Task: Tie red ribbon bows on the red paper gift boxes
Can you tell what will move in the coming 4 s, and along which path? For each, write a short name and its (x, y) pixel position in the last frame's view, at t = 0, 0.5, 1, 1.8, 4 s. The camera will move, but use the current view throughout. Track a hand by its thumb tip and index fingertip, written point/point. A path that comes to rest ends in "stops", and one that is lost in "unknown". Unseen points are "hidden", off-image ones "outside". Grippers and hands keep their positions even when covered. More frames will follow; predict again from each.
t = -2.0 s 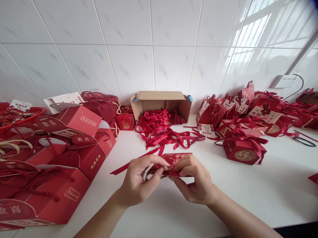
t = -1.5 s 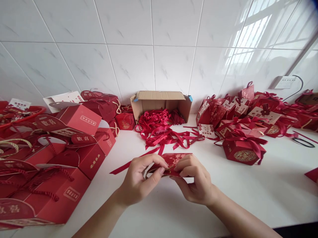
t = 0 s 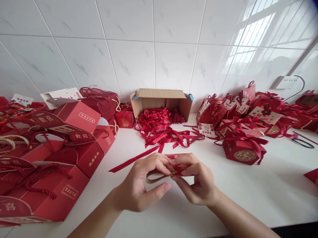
red and cream patterned gift box: (169, 167) (168, 165) (169, 167) (174, 169) (241, 104)
left hand: (168, 186)/(172, 179) (167, 173)/(169, 173) (168, 176)/(177, 170) (167, 163)/(161, 141) (164, 155)/(160, 143)
right hand: (177, 177)/(185, 180) (177, 173)/(188, 177) (179, 175)/(190, 180) (178, 165)/(178, 161) (241, 95)/(241, 96)

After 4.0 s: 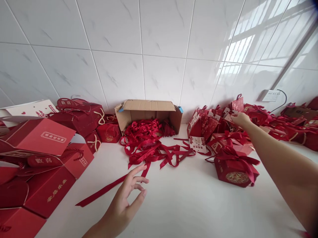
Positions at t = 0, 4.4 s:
red and cream patterned gift box: (232, 119) (241, 127)
red gift box with rounded flaps: (40, 139) (155, 187)
red satin ribbon: (112, 186) (213, 175)
left hand: (145, 188)/(143, 168) (150, 191)/(155, 162)
right hand: (231, 110)/(231, 111) (202, 151)/(196, 146)

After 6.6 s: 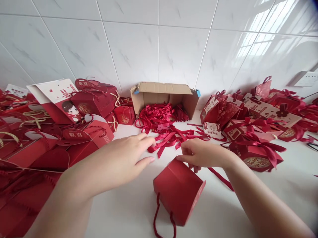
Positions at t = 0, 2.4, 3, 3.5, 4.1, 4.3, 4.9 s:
red gift box with rounded flaps: (179, 190) (189, 194) (189, 194) (188, 197) (203, 211) (200, 218) (199, 222)
left hand: (155, 158)/(156, 150) (161, 102)/(160, 106) (221, 136)/(226, 130) (179, 197)/(195, 171) (200, 180)/(188, 192) (200, 193)/(197, 206) (166, 211)/(162, 213)
right hand: (179, 157)/(188, 160) (240, 186)/(235, 184) (232, 150)/(228, 152) outside (217, 216)/(219, 217) (223, 208)/(230, 211) (204, 208)/(190, 199)

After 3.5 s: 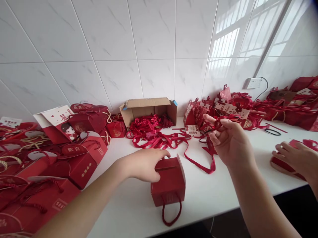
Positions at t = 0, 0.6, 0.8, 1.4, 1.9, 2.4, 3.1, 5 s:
red gift box with rounded flaps: (168, 181) (174, 183) (173, 189) (175, 195) (173, 205) (174, 203) (168, 201) (164, 170)
left hand: (156, 175)/(170, 159) (165, 158)/(156, 165) (164, 164)/(164, 174) (148, 186)/(146, 191) (137, 206)/(140, 201) (143, 211)/(146, 211) (137, 202)/(142, 201) (158, 175)/(158, 182)
right hand: (220, 120)/(222, 124) (176, 177)/(175, 175) (180, 172)/(183, 172) (170, 177)/(161, 172) (178, 192)/(161, 185) (173, 192)/(162, 192) (160, 190)/(153, 192) (210, 199)/(209, 189)

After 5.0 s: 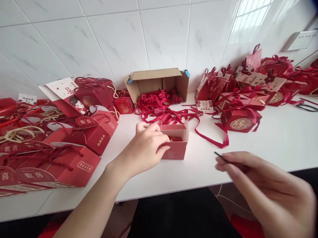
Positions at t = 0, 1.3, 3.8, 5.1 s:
red gift box with rounded flaps: (173, 141) (177, 144) (180, 149) (177, 145)
red twisted cord handle: hidden (197, 163) (200, 156) (200, 159)
left hand: (168, 145)/(168, 150) (181, 152)/(175, 160) (178, 164)/(179, 172) (185, 160)/(174, 165)
right hand: (229, 167)/(229, 158) (188, 167)/(185, 167) (182, 166)/(181, 167) (205, 158)/(202, 157)

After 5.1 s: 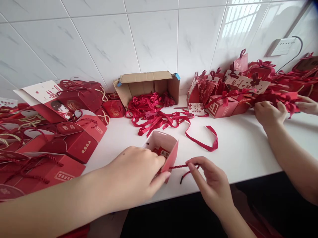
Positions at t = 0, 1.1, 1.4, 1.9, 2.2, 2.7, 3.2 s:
red twisted cord handle: (186, 167) (186, 169) (181, 180) (170, 174) (168, 173) (168, 172) (165, 171)
right hand: (191, 166)/(188, 165) (201, 147)/(198, 142) (183, 162)/(174, 156) (174, 164)/(176, 167) (172, 160)/(178, 164) (169, 159)/(176, 163) (167, 163)/(172, 166)

